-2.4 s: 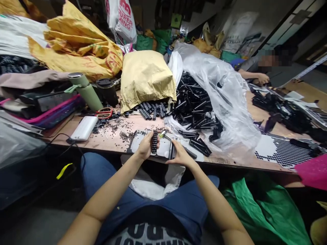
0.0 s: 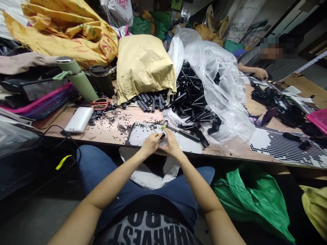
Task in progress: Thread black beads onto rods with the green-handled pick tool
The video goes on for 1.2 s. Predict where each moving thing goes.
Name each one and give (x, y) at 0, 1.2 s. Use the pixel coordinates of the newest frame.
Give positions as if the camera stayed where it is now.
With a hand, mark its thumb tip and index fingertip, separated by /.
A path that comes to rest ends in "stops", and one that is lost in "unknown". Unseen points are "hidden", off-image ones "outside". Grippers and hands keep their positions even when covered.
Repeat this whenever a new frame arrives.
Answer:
green-tipped pick tool: (181, 133) (162, 134)
right hand: (161, 142)/(165, 129) (165, 139)/(165, 144)

